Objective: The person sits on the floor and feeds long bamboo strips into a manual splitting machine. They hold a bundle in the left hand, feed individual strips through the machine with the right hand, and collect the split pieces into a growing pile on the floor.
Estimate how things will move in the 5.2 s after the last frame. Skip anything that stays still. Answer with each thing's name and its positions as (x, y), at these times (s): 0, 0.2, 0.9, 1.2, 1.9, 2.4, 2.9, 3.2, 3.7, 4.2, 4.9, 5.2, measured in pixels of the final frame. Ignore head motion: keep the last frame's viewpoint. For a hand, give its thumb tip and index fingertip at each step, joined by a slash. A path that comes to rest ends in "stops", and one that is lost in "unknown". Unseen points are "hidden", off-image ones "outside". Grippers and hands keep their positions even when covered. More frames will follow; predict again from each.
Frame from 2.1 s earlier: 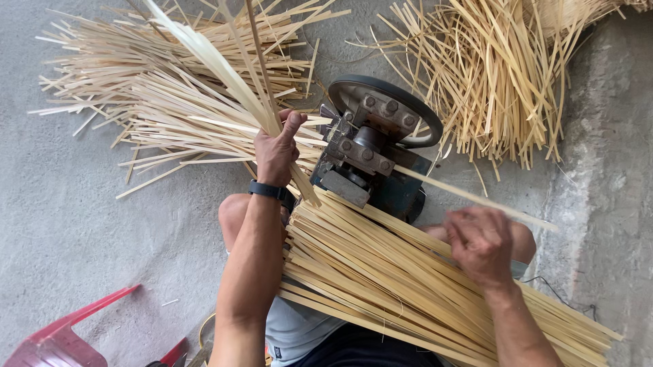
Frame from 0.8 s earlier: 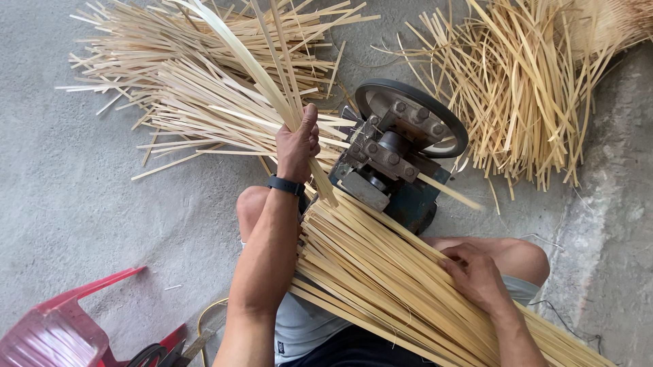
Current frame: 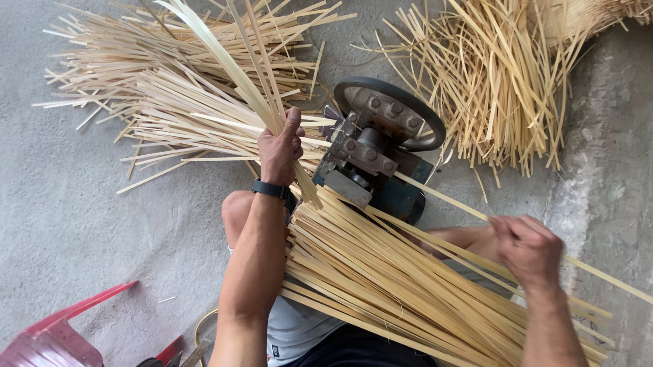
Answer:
bundle of split bamboo strips: (257, 100) (260, 100) (259, 100) (262, 99) (259, 99) (239, 94) (249, 94) (240, 96) (253, 96) stops
long bamboo strip: (515, 230) (479, 209) hidden hidden hidden hidden hidden hidden hidden hidden hidden hidden
long bamboo strip: hidden hidden (521, 240) (508, 233) (294, 106) hidden hidden hidden hidden hidden hidden hidden
long bamboo strip: hidden hidden hidden hidden (520, 241) (478, 212) (416, 182) hidden hidden hidden hidden hidden
long bamboo strip: hidden hidden hidden hidden hidden hidden hidden (506, 267) (521, 244) hidden hidden hidden
long bamboo strip: hidden hidden hidden hidden hidden hidden hidden hidden hidden (471, 271) (519, 229) (522, 226)
left hand: (293, 111)/(298, 115) (296, 112)/(300, 117) (295, 113)/(299, 117) (299, 112)/(303, 117) (300, 108)/(303, 113) (262, 107)/(267, 101) (263, 99)/(282, 105) (266, 106)/(273, 110) (281, 103)/(284, 108) (286, 104)/(290, 112) stops
right hand: (492, 219)/(496, 223) (440, 214)/(444, 203) (504, 237)/(505, 236) (451, 209)/(454, 200) (502, 238)/(502, 232) (441, 212)/(444, 196) (434, 237)/(451, 214) (459, 248)/(459, 245) (463, 212)/(467, 209) (436, 247)/(433, 247) (504, 227)/(509, 221) (514, 227)/(518, 225)

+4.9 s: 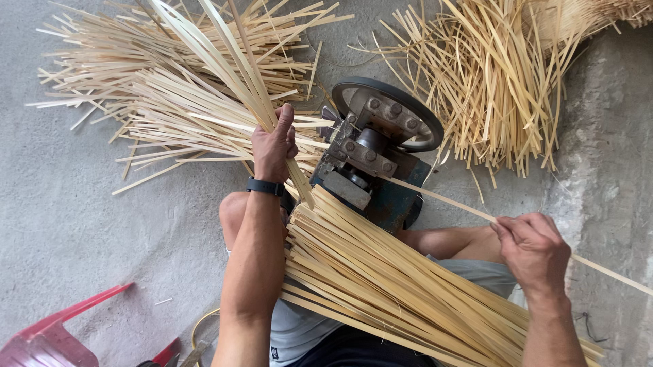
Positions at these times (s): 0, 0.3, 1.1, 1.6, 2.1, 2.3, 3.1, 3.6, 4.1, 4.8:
bundle of split bamboo strips: (251, 94) (251, 92) (253, 96) (254, 97) (256, 97) (262, 95) (243, 92) (260, 96) (264, 96) (271, 92)
long bamboo strip: (515, 229) (518, 227) (436, 196) hidden hidden hidden hidden hidden hidden hidden
long bamboo strip: hidden hidden hidden (474, 282) (516, 234) (490, 228) hidden hidden hidden hidden
long bamboo strip: hidden hidden hidden hidden hidden hidden (523, 252) (456, 206) hidden hidden
long bamboo strip: hidden hidden hidden hidden hidden hidden hidden hidden (496, 275) (439, 196)
left hand: (287, 108)/(291, 111) (288, 107)/(292, 110) (288, 110)/(291, 113) (287, 111)/(291, 116) (293, 112)/(295, 115) (302, 117)/(299, 115) (267, 104)/(282, 108) (293, 109)/(297, 116) (291, 110)/(298, 124) (302, 109)/(315, 121)
right hand: (500, 227)/(505, 221) (510, 227)/(514, 225) (421, 248)/(431, 236) (437, 264)/(434, 258) (485, 218)/(489, 221) (458, 212)/(460, 209) (495, 244)/(496, 239) (438, 216)/(442, 208) (450, 259)/(447, 257) (454, 209)/(460, 203)

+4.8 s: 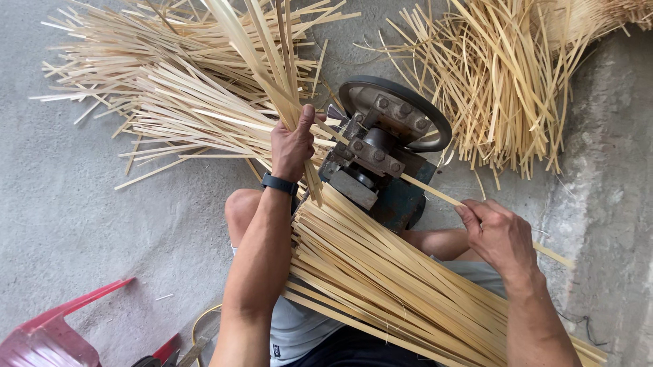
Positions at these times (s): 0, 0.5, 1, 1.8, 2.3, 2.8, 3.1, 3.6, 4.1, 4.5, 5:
bundle of split bamboo strips: (278, 90) (279, 95) (243, 98) (248, 94) (247, 92) (244, 97) (252, 98) stops
long bamboo strip: (444, 197) (308, 116) hidden hidden hidden hidden hidden hidden hidden hidden hidden
long bamboo strip: hidden hidden (482, 278) (589, 136) hidden hidden hidden hidden hidden hidden hidden
long bamboo strip: hidden hidden hidden hidden hidden (508, 268) (467, 263) (478, 244) (543, 132) hidden hidden
long bamboo strip: hidden hidden hidden hidden hidden hidden hidden hidden hidden (494, 282) (518, 260)
left hand: (308, 107)/(321, 120) (304, 105)/(317, 113) (267, 102)/(277, 104) (272, 104)/(282, 106) (265, 110)/(280, 110) (272, 107)/(275, 111) (279, 109)/(283, 116) (280, 108)/(283, 116) (275, 109)/(277, 117) (271, 110)/(272, 118) (276, 111)/(277, 120)
right hand: (460, 210)/(465, 204) (434, 266)/(434, 261) (451, 263)/(450, 255) (596, 157)/(595, 144) (429, 255)/(428, 251) (466, 257)/(464, 249) (448, 257)/(448, 250) (496, 245)/(486, 241) (581, 162)/(589, 132) (439, 248)/(436, 247) (486, 242)/(485, 238)

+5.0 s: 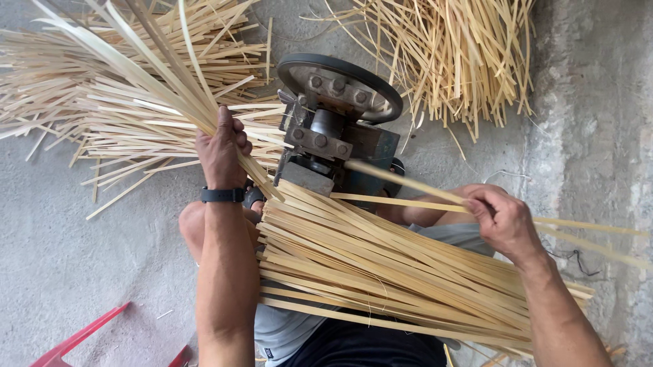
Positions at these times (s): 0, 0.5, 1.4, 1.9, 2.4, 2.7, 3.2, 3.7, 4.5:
bundle of split bamboo strips: (194, 102) (199, 99) (205, 98) (206, 97) (207, 96) (204, 99) (193, 102) (196, 100) (198, 97)
long bamboo strip: (495, 212) (468, 188) hidden hidden hidden hidden hidden hidden hidden
long bamboo strip: (490, 213) (490, 213) (501, 195) (498, 191) (468, 198) (388, 167) hidden hidden hidden
long bamboo strip: hidden hidden hidden hidden hidden hidden (468, 236) (473, 220) (407, 163)
left hand: (221, 108)/(226, 118) (239, 107)/(238, 109) (236, 105)/(242, 115) (235, 104)/(243, 115) (237, 102)/(244, 112) (231, 108)/(241, 106) (226, 103)/(229, 104) (225, 104)/(232, 103) (234, 102)/(241, 104)
right hand: (462, 200)/(462, 197) (425, 175)/(427, 169) (496, 181)/(510, 189) (491, 173)/(510, 192) (440, 178)/(445, 171) (393, 231)/(398, 217) (419, 221)/(423, 216) (432, 215)/(432, 213) (410, 210)/(411, 200)

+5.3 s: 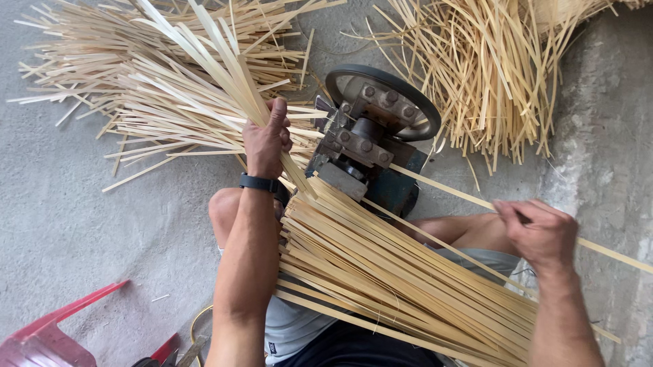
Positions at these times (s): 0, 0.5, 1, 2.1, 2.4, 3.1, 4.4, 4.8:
long bamboo strip: (520, 218) (435, 187) hidden hidden hidden hidden hidden hidden
long bamboo strip: hidden hidden hidden hidden hidden (447, 263) (517, 226) (427, 190)
right hand: (497, 201)/(503, 205) (399, 233)/(399, 230) (401, 240)/(402, 235) (382, 231)/(387, 223) (385, 237)/(388, 236) (394, 244)/(398, 239) (443, 194)/(453, 195) (418, 219)/(424, 215)

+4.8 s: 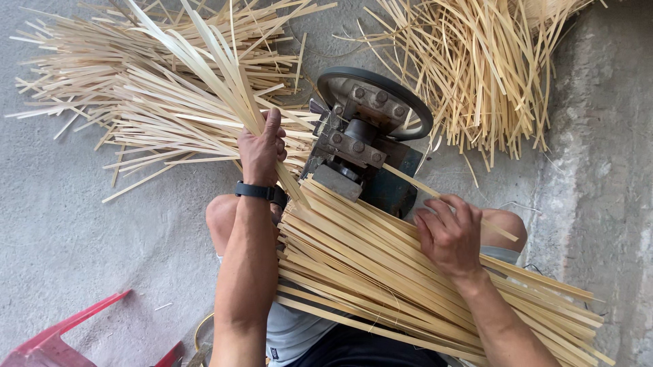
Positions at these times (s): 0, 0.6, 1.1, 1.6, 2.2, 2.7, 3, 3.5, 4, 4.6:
bundle of split bamboo strips: (241, 98) (240, 96) (227, 99) (252, 93) (221, 94) (224, 97) (234, 95) (237, 96) (239, 98) (243, 95)
long bamboo strip: hidden (463, 242) (518, 214) (421, 179) (274, 119) hidden hidden hidden hidden hidden
long bamboo strip: hidden hidden hidden hidden (498, 265) (534, 223) (514, 215) (424, 186) hidden hidden
long bamboo strip: hidden hidden hidden hidden hidden hidden hidden hidden (515, 245) (479, 206)
left hand: (274, 110)/(277, 114) (274, 109)/(277, 115) (260, 107)/(263, 109) (288, 106)/(297, 112) (251, 99)/(259, 101) (253, 101)/(260, 113) (260, 103)/(267, 116) (264, 103)/(271, 115) (267, 105)/(271, 115) (285, 110)/(279, 117)
right hand: (416, 218)/(422, 213) (428, 230)/(427, 225) (510, 211)/(517, 210) (462, 198)/(466, 195) (438, 240)/(439, 236) (525, 224)/(527, 221) (486, 210)/(492, 206) (425, 229)/(427, 222) (498, 246)/(496, 238) (466, 209)/(469, 198)

